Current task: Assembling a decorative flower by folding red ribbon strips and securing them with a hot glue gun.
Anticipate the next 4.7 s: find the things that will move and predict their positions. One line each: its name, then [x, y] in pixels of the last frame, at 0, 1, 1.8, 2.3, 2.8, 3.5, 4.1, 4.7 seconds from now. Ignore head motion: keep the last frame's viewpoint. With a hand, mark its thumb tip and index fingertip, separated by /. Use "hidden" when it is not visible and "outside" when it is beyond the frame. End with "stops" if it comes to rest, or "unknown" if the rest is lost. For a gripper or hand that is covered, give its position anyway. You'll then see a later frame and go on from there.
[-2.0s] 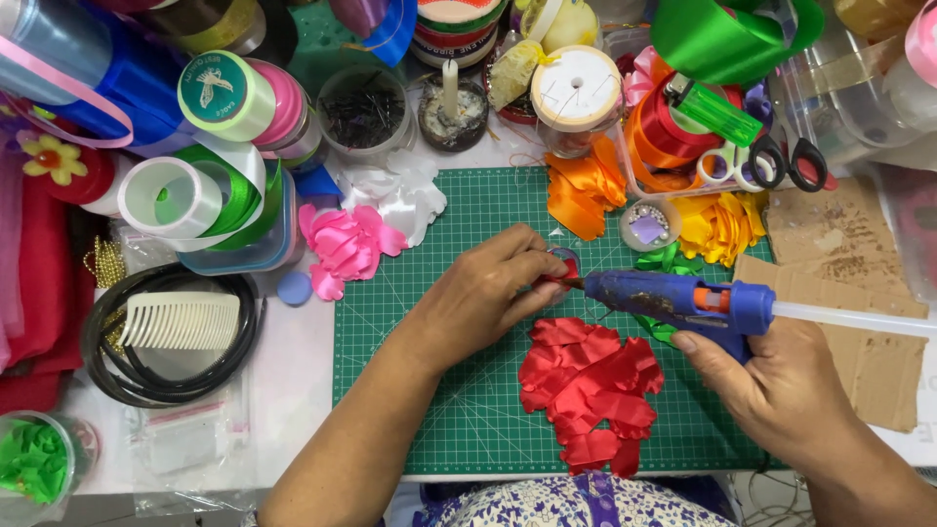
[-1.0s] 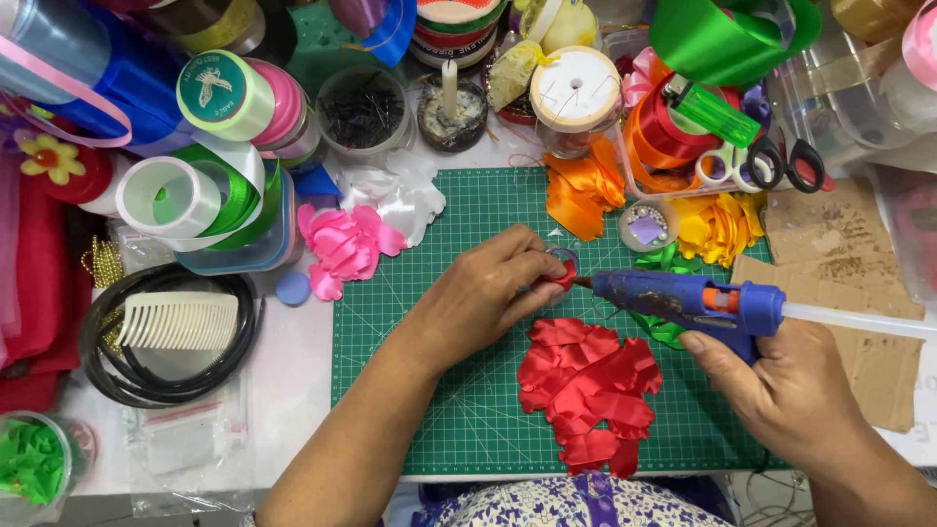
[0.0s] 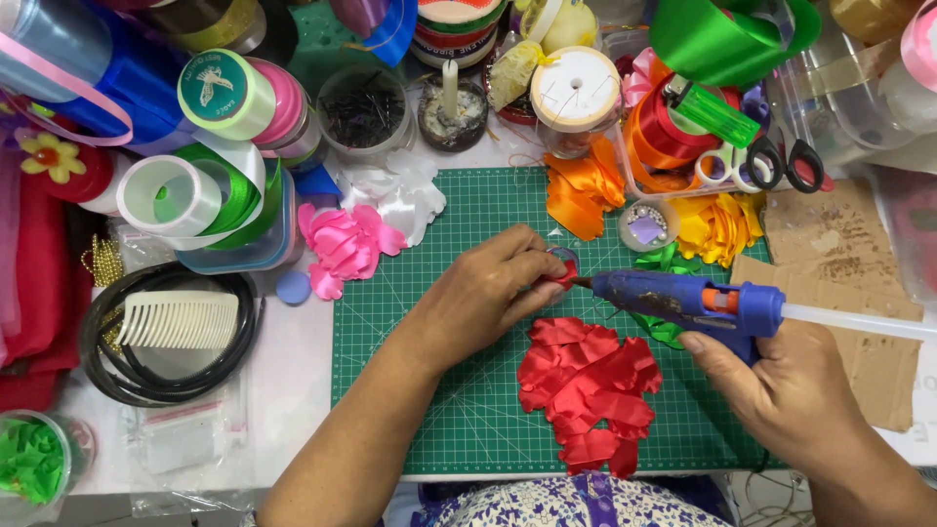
blue hot glue gun: [697, 303] [685, 303] [707, 300] [875, 306] [872, 313] [858, 318] stops
right hand: [699, 343]/[716, 352] [687, 341]/[707, 361] [704, 336]/[715, 354] [870, 345]/[831, 337] [859, 337]/[866, 366] [622, 418]/[637, 402] [644, 371]/[635, 338] [642, 363]/[651, 358]

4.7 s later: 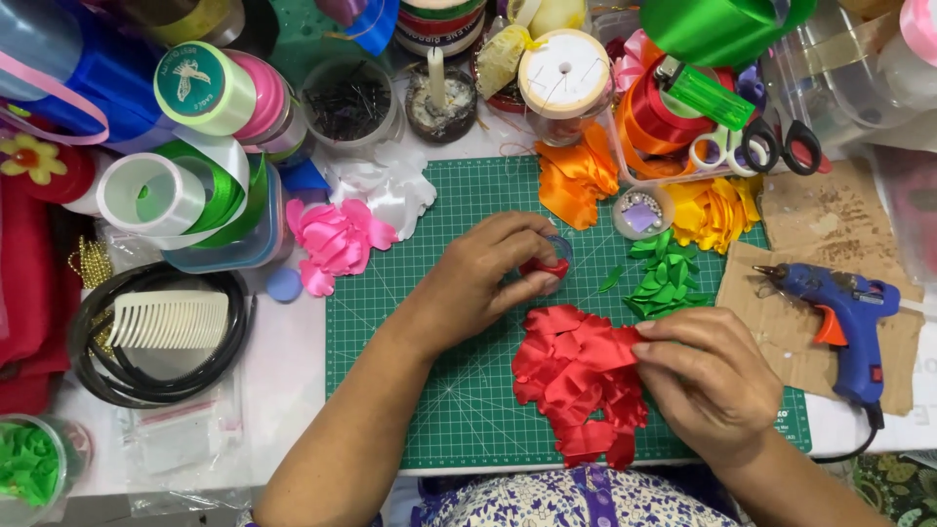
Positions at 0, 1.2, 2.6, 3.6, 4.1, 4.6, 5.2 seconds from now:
red satin ribbon petal: [615, 347] [566, 256] [570, 265] [561, 267] stops
left hand: [554, 280]/[549, 266] [555, 276]/[551, 228] [558, 273]/[568, 253] [555, 277]/[557, 263] [558, 279]/[553, 268] [560, 276]/[555, 270] [564, 284]/[556, 279]
right hand: [634, 352]/[642, 347] [581, 274]/[582, 256] [570, 275]/[575, 245] [577, 261]/[564, 252] [569, 270]/[563, 254] [573, 266]/[566, 240] [574, 266]/[562, 259]

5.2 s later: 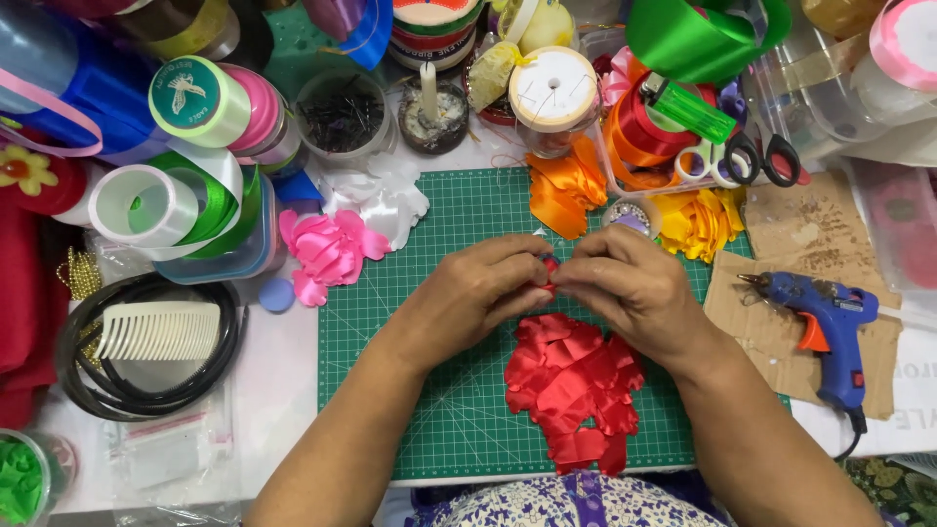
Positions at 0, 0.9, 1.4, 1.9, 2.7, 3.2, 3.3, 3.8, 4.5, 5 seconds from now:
blue hot glue gun: [830, 306] [830, 306] [830, 306] [830, 306] [831, 309] [867, 318] [825, 330] [709, 372] [665, 371] [662, 370]
red satin ribbon petal: [549, 274] [529, 276] [523, 274] hidden hidden hidden hidden hidden hidden hidden
left hand: [554, 294]/[546, 289] [550, 294]/[547, 266] [549, 298]/[547, 223] [548, 296]/[540, 223] [543, 301]/[540, 239] [541, 302]/[539, 237] [542, 303]/[539, 236] [544, 297]/[533, 245] [545, 302]/[541, 257] [544, 301]/[543, 258]
right hand: [564, 276]/[553, 269] [559, 281]/[553, 283] [552, 287]/[544, 288] [612, 309]/[610, 260] [827, 369]/[852, 351] [842, 383]/[794, 344] [821, 381]/[778, 354] [689, 391]/[677, 387] [649, 392]/[657, 369] [646, 392]/[658, 368]

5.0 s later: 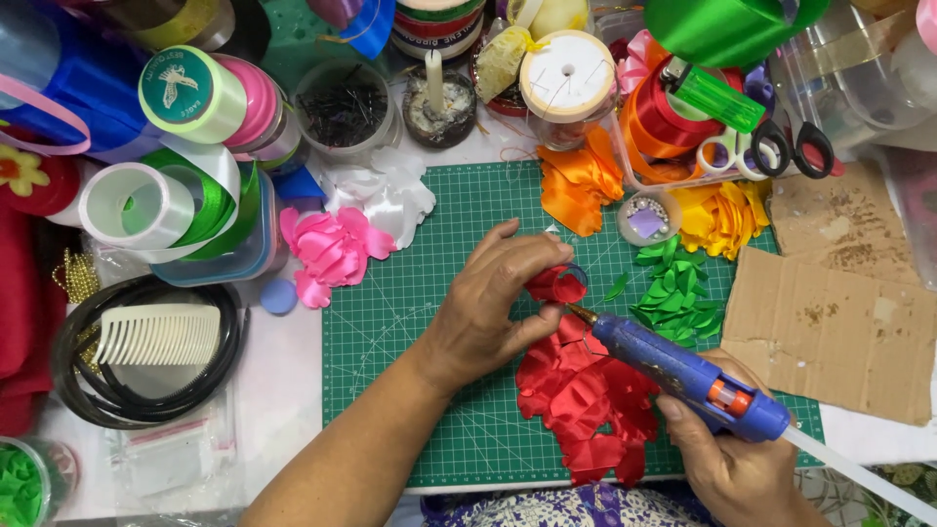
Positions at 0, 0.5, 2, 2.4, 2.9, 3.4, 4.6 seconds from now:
blue hot glue gun: [690, 376] [690, 374] [875, 311] [853, 305] stops
red ribbon flower on small round base: [556, 283] [556, 282] [549, 269] [544, 263] [546, 266] [551, 271] [554, 276]
red satin ribbon petal: hidden hidden hidden hidden hidden [641, 359] [590, 268]
left hand: [562, 302]/[562, 257] [560, 301]/[560, 256] [557, 291]/[545, 229] [558, 285]/[537, 218] [560, 288]/[539, 222] [565, 296]/[549, 222] [563, 298]/[556, 229]
right hand: [669, 397]/[681, 372] [669, 395]/[681, 370] [880, 339]/[829, 330] [876, 325]/[883, 320] [644, 366]/[629, 333] [642, 363]/[630, 338] [603, 259]/[587, 254]

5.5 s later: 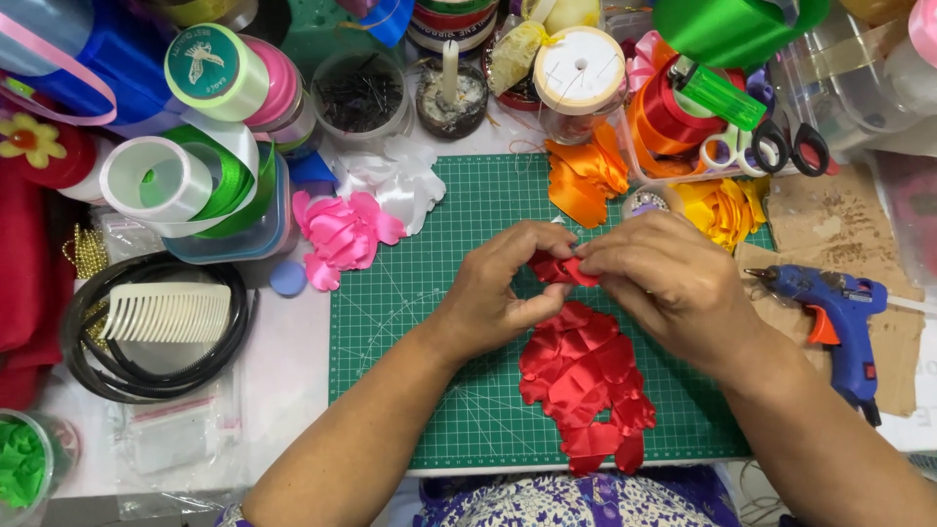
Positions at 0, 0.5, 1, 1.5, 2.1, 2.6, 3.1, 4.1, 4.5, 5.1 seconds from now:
red satin ribbon petal: [577, 271] [579, 280] [578, 282] [578, 279] [579, 276] [580, 281] [577, 280] [566, 278] [563, 279] [555, 276]
left hand: [568, 283]/[567, 256] [563, 283]/[571, 261] [567, 282]/[577, 262] [569, 281]/[574, 266] [569, 281]/[575, 271] [568, 284]/[572, 275] [566, 290]/[571, 277] [573, 285]/[570, 270] [569, 284]/[567, 271] [564, 288]/[569, 249]
right hand: [586, 272]/[585, 267] [596, 291]/[588, 282] [594, 294]/[584, 294] [595, 290]/[584, 288] [601, 282]/[587, 286] [624, 268]/[609, 255] [585, 284]/[592, 248] [584, 278]/[578, 275] [582, 279]/[576, 276] [571, 282]/[573, 279]

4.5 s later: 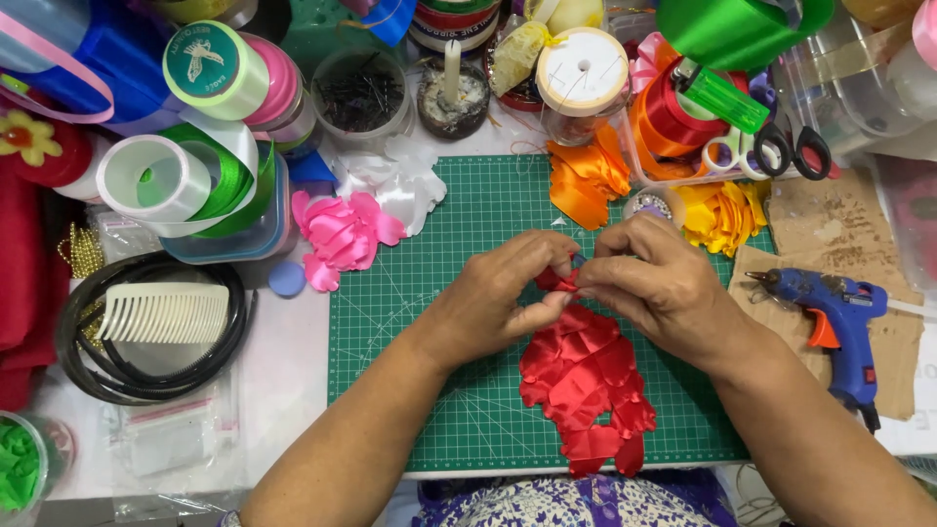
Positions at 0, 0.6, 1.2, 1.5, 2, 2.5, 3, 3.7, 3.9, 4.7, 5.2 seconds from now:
blue hot glue gun: [840, 300] [840, 300] [840, 300] [840, 300] [843, 303] [854, 315] [750, 305] [697, 309] [691, 306] [698, 309] [707, 307]
left hand: [571, 286]/[569, 273] [566, 290]/[571, 251] [578, 303]/[565, 271] [582, 294]/[570, 284] [578, 286]/[566, 278] [579, 279]/[565, 278] [569, 287]/[561, 230] [566, 288]/[558, 215] stops
right hand: [584, 281]/[578, 278] [573, 285]/[574, 282] [752, 329]/[764, 319] [879, 394]/[887, 398] [829, 349]/[858, 329] [803, 377]/[787, 347] [734, 336]/[709, 322] [692, 352]/[691, 351] [686, 352]/[687, 368] [696, 352]/[698, 364] [704, 348]/[707, 339]

